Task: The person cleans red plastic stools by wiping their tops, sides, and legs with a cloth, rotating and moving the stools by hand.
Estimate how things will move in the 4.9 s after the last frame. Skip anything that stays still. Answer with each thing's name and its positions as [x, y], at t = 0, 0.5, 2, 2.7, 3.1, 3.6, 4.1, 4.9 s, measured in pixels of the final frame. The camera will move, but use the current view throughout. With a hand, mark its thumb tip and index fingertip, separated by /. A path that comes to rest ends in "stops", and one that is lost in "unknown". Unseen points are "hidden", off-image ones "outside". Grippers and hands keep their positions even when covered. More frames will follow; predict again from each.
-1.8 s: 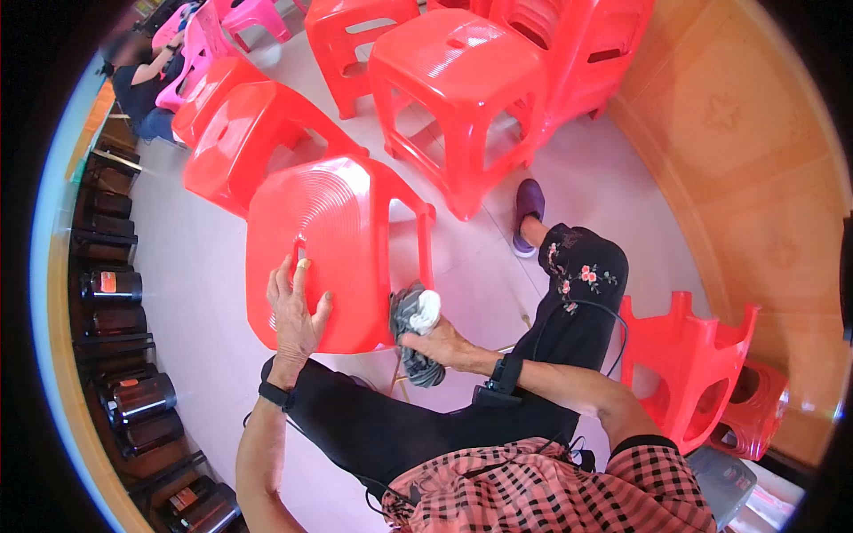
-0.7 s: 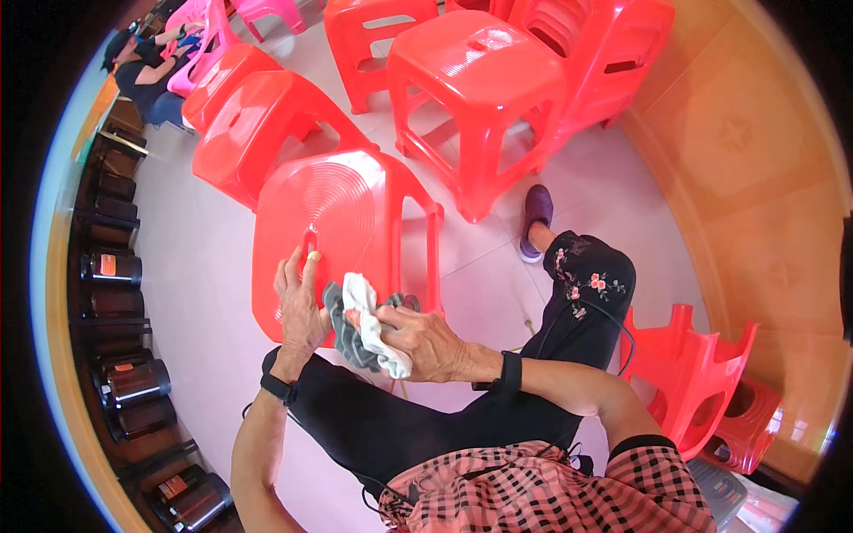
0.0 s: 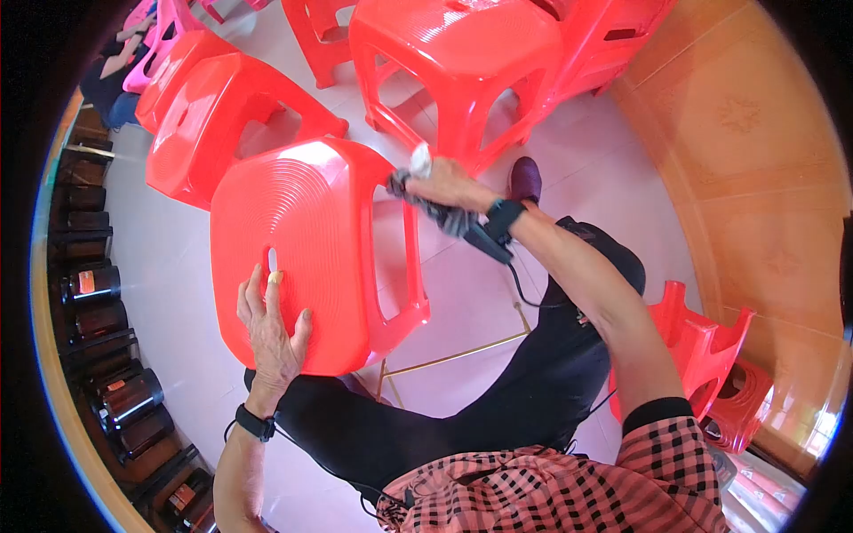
red plastic stool: [304, 253] [308, 250] [301, 255] [291, 260] [300, 251] [295, 287] [277, 281] [294, 250]
grey and white cloth: [429, 193] [410, 232] [430, 325] [402, 335] [404, 330] [431, 311] [342, 185] [410, 216]
left hand: [304, 309]/[278, 270] [308, 309]/[277, 271] [303, 308]/[277, 268] [299, 291]/[269, 255] [219, 276]/[222, 259] [236, 338]/[255, 312] [243, 349]/[265, 330] [297, 289]/[278, 253]
right hand: [405, 182]/[420, 181] [408, 222]/[416, 227] [421, 302]/[431, 307] [398, 304]/[382, 300] [402, 316]/[399, 303] [427, 285]/[419, 284] [342, 164]/[345, 169] [402, 207]/[408, 211]

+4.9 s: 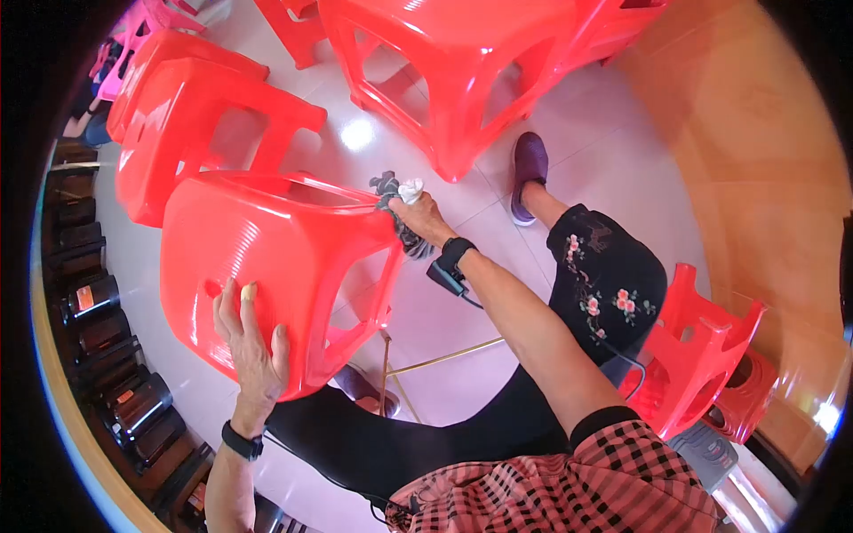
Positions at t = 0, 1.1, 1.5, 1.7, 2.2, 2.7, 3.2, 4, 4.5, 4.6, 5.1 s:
red plastic stool: [269, 273] [255, 281] [257, 286] [253, 285] [238, 284] [255, 288] [263, 280] [265, 278] [264, 278] [263, 273] [263, 264]
grey and white cloth: [403, 207] [358, 203] [378, 201] [394, 231] [289, 302] [395, 255] [388, 273] [418, 213] [390, 342] [418, 279] [430, 230]
left hand: [278, 317]/[251, 279] [276, 319]/[248, 280] [274, 315]/[246, 276] [275, 315]/[246, 277] [264, 312]/[244, 275] [258, 310]/[245, 274] [260, 311]/[247, 274] stops
right hand: [392, 198]/[400, 201] [335, 190]/[335, 183] [362, 225]/[367, 214] [372, 212]/[375, 202] [295, 329]/[285, 276] [403, 233]/[414, 223] [380, 279]/[389, 265] [411, 205]/[415, 209] [387, 310]/[393, 308] [412, 256]/[422, 260] [417, 219]/[425, 218]

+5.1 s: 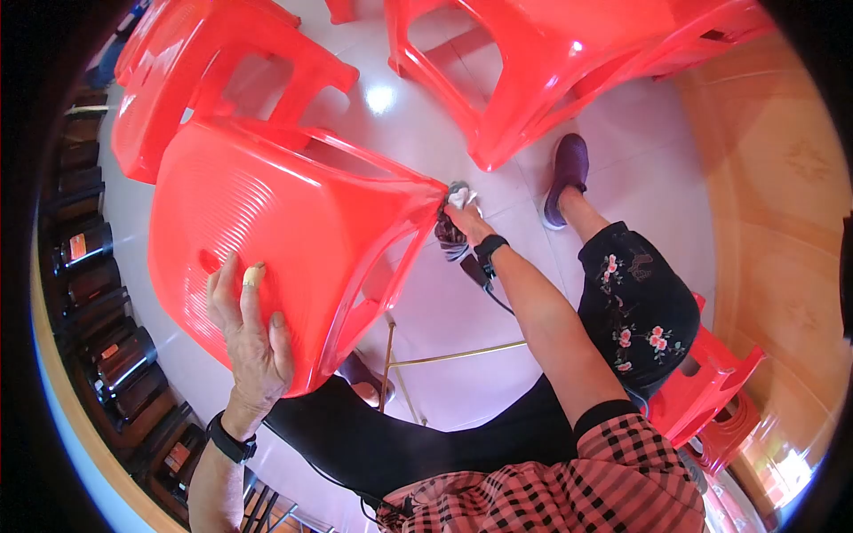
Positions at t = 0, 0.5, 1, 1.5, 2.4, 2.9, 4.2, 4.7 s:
red plastic stool: [277, 247] [248, 266] [256, 272] [274, 252] [266, 230] [280, 257] [293, 255] [293, 243]
grey and white cloth: [456, 217] [437, 236] [425, 227] [414, 343] [323, 335] [378, 219] [441, 219] [436, 205]
left hand: [272, 309]/[257, 264] [269, 300]/[252, 255] [308, 252]/[277, 209] [292, 235]/[283, 201] [253, 260]/[216, 226] [288, 285]/[233, 263] [303, 282]/[264, 235] [306, 285]/[268, 236]
right hand: [445, 204]/[452, 203] [430, 209]/[429, 214] [406, 198]/[410, 196] [401, 376]/[401, 333] [361, 367]/[345, 334] [376, 250]/[411, 162] [414, 174]/[409, 183] [419, 213]/[411, 176]

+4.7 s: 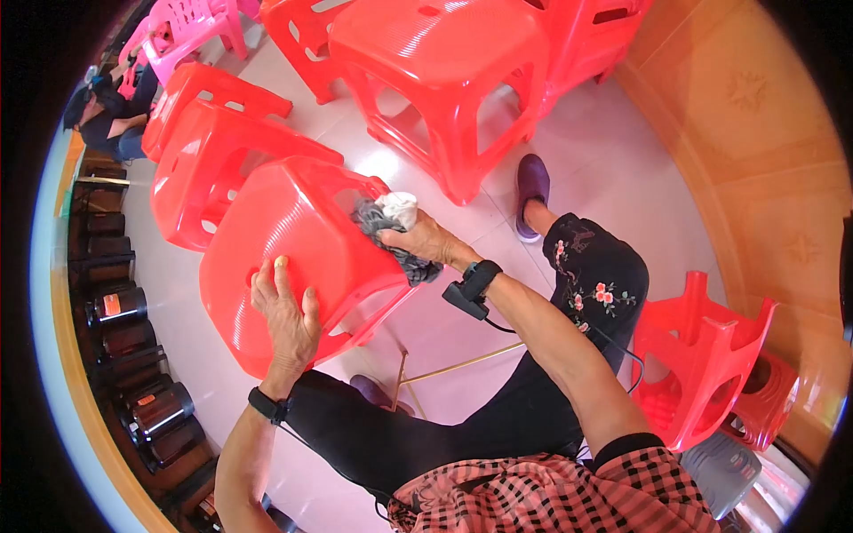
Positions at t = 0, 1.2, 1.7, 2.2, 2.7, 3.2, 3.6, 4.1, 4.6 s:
red plastic stool: [299, 260] [314, 241] [316, 248] [321, 239] [306, 251] [285, 270] [302, 261] [310, 249] [320, 235]
grey and white cloth: [393, 227] [375, 179] [433, 225] [448, 240] [441, 241] [373, 236] [401, 252] [437, 242] [447, 234]
right hand: [380, 233]/[375, 210] [380, 193]/[389, 185] [427, 240]/[436, 231] [439, 235]/[444, 235] [427, 232]/[440, 238] [352, 242]/[356, 228] [377, 269]/[392, 240] [426, 233]/[437, 225] [446, 248]/[452, 237]

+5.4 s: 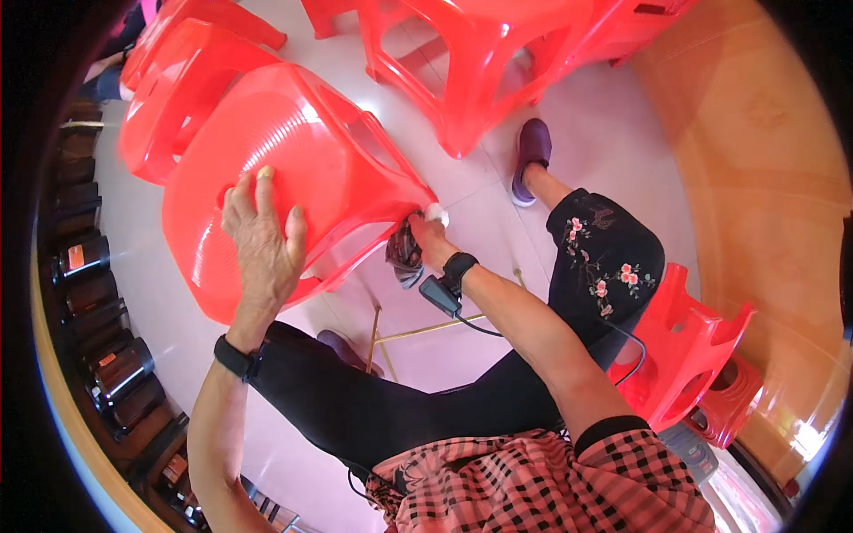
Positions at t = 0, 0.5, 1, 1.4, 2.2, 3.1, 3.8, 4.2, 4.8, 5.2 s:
red plastic stool: [283, 191] [264, 202] [250, 205] [248, 218] [286, 236] [263, 206] [282, 204] [276, 205] [278, 178] [278, 191]
grey and white cloth: [409, 247] [378, 252] [425, 196] [431, 190] [427, 129] [398, 286] [438, 189] [395, 64] [320, 263] [344, 62]
left hand: [296, 208]/[266, 167] [305, 188]/[268, 149] [314, 186]/[271, 146] [172, 265]/[150, 259] [257, 334]/[289, 304] [264, 305]/[304, 296] [294, 246]/[267, 200] [294, 248]/[267, 202] [289, 235]/[265, 192] [286, 234]/[268, 191]
right hand: [409, 210]/[412, 217] [362, 239]/[368, 222] [443, 159]/[439, 143] [417, 168]/[415, 137] [388, 164]/[389, 138] [381, 290]/[375, 267] [431, 165]/[431, 155] [372, 51]/[378, 46] [323, 311]/[311, 270] [321, 60]/[338, 40]

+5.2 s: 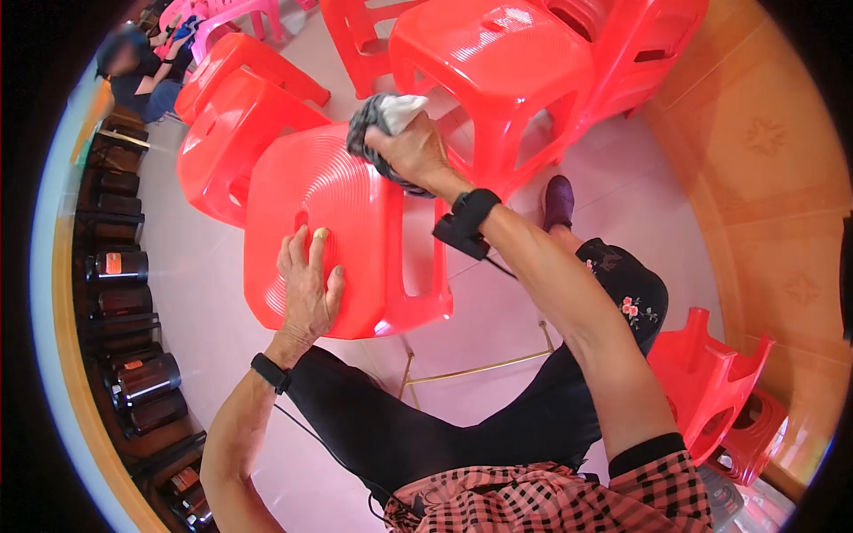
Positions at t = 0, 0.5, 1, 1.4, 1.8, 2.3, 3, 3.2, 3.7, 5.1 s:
red plastic stool: [333, 233] [341, 225] [344, 225] [345, 224] [347, 212] [349, 215] [348, 212] [354, 210] [351, 215] [334, 220]
grey and white cloth: [386, 133] [417, 227] [443, 287] [416, 126] [445, 175] [451, 222] [455, 181] [453, 180] [451, 265] [455, 299]
right hand: [369, 131]/[381, 114] [398, 225]/[401, 215] [435, 268]/[435, 266] [396, 130]/[406, 117] [436, 160]/[445, 161] [437, 225]/[447, 238] [441, 189]/[448, 176] [440, 179]/[446, 172] [437, 269]/[446, 264] [442, 282]/[438, 279]

